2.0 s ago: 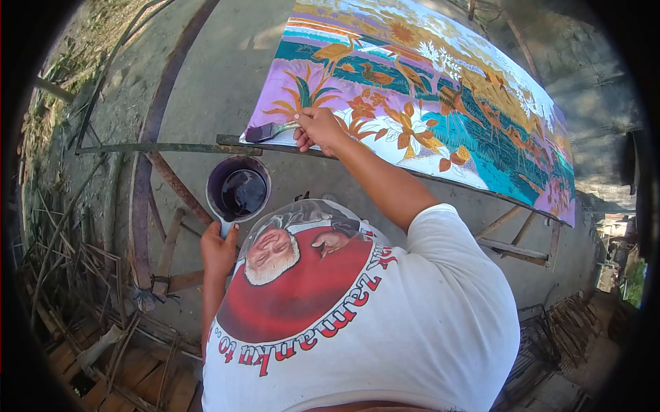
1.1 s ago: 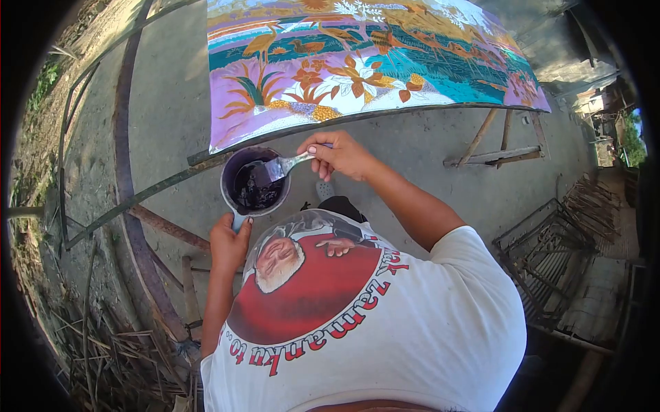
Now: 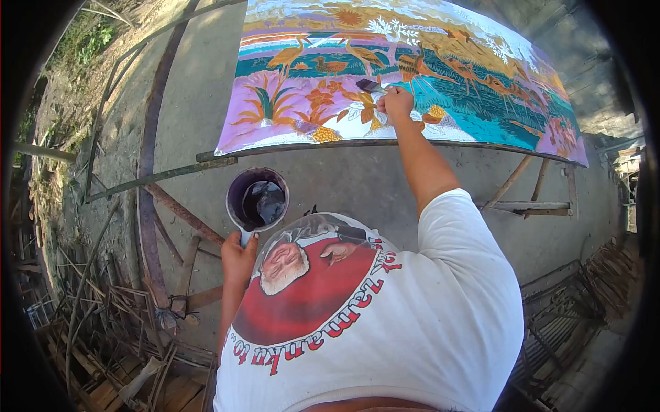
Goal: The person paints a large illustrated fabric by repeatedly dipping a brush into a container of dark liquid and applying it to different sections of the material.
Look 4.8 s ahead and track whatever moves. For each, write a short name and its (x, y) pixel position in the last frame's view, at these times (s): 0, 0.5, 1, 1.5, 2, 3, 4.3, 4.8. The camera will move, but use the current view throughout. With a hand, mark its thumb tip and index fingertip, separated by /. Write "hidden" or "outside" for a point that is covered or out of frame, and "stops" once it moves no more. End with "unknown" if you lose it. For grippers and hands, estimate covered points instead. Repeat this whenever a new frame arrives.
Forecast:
plastic dye scoop with handle: (258, 201) (268, 195) (299, 184) (297, 187) (295, 196) (309, 189) (321, 183) (321, 181)
flat paintbrush: (378, 89) (306, 124) (319, 182) (387, 127) (385, 107) (410, 113) (412, 108) (410, 125)
left hand: (255, 232)/(246, 245) (263, 228)/(253, 239) (286, 216)/(271, 224) (288, 219)/(276, 229) (290, 229)/(278, 242) (300, 220)/(287, 229) (311, 213)/(297, 223) (306, 211)/(292, 217)
right hand: (389, 84)/(383, 88) (321, 106)/(319, 112) (330, 179)/(327, 174) (410, 124)/(401, 124) (402, 101)/(396, 102) (419, 102)/(417, 107) (426, 104)/(418, 107) (423, 115)/(419, 119)

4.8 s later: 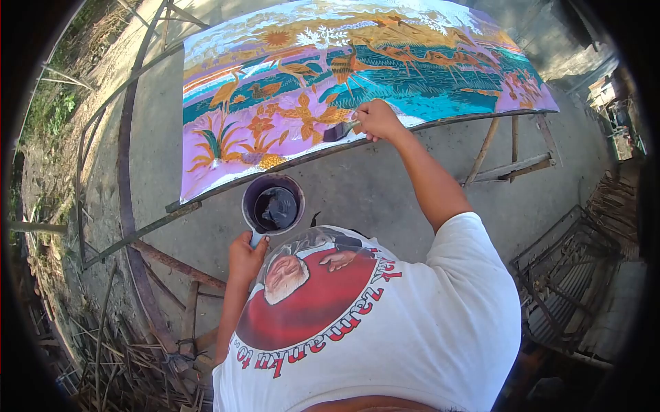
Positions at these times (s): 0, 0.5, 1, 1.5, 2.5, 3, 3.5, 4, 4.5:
plastic dye scoop with handle: (273, 205) (295, 197) (299, 195) (323, 192) (299, 209) (296, 206) (293, 204) (309, 190) (291, 205)
flat paintbrush: (346, 127) (310, 203) (394, 106) (379, 94) (392, 78) (326, 129) (335, 125) (324, 187) (384, 118)
left hand: (265, 236)/(255, 244) (281, 227)/(268, 231) (293, 228)/(285, 236) (324, 221)/(317, 236) (303, 239)/(297, 252) (300, 236)/(294, 250) (296, 233)/(288, 246) (305, 222)/(295, 232) (291, 236)/(284, 248)
right hand: (355, 112)/(354, 118) (316, 191)/(313, 192) (409, 100)/(402, 102) (394, 85)/(389, 89) (399, 72)/(396, 75) (335, 105)/(331, 112) (344, 105)/(344, 113) (326, 178)/(324, 174) (403, 105)/(397, 109)

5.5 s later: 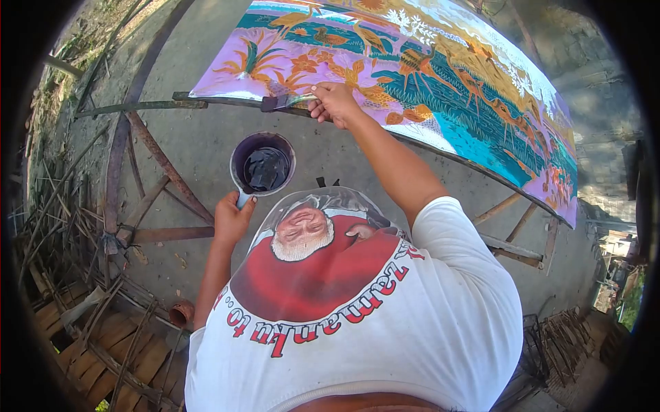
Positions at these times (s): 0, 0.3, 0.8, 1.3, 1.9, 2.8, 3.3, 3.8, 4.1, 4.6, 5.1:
plastic dye scoop with handle: (263, 165) (253, 170) (231, 178) (219, 180) (273, 161) (343, 153) (335, 159) (316, 166) (312, 168) (314, 169) (366, 169)
flat paintbrush: (289, 100) (281, 92) (246, 87) (229, 85) (437, 145) (461, 156) (427, 135) (439, 129) (403, 125) (452, 143) (500, 176)
left hand: (253, 197)/(244, 205) (246, 202)/(237, 212) (226, 208)/(218, 219) (214, 209)/(207, 220) (251, 185)/(237, 187) (321, 177)/(306, 184) (315, 185)/(301, 192) (297, 193)/(284, 200) (293, 195)/(279, 201) (296, 197)/(281, 204) (342, 190)/(323, 192)
right hand: (317, 85)/(311, 91) (303, 78)/(298, 85) (264, 74)/(260, 80) (243, 73)/(238, 79) (456, 143)/(450, 144) (482, 162)/(474, 160) (446, 138)/(438, 137) (459, 129)/(452, 130) (428, 119)/(422, 124) (479, 142)/(470, 143) (512, 169)/(506, 169)

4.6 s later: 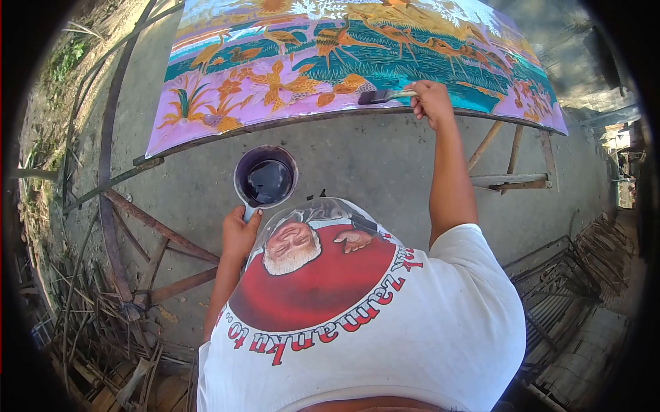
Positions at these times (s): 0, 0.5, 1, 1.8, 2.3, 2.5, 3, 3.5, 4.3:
plastic dye scoop with handle: (265, 177) (310, 157) (361, 141) (332, 151) (333, 159) (334, 160) (350, 159) (374, 144) (324, 160)
flat paintbrush: (387, 96) (455, 107) (386, 147) (413, 100) (395, 91) (327, 93) (469, 93) (411, 140) (406, 79)
left hand: (258, 209)/(249, 220) (294, 185)/(278, 194) (345, 167)/(329, 172) (321, 180)/(308, 190) (322, 188)/(310, 196) (325, 188)/(312, 197) (338, 187)/(324, 195) (358, 172)/(344, 177) (315, 191)/(303, 202)
right hand: (412, 82)/(405, 87) (464, 94)/(459, 98) (393, 139)/(390, 137) (439, 94)/(432, 98) (409, 84)/(402, 87) (338, 82)/(333, 89) (475, 86)/(474, 88) (425, 136)/(418, 139) (421, 74)/(415, 76)

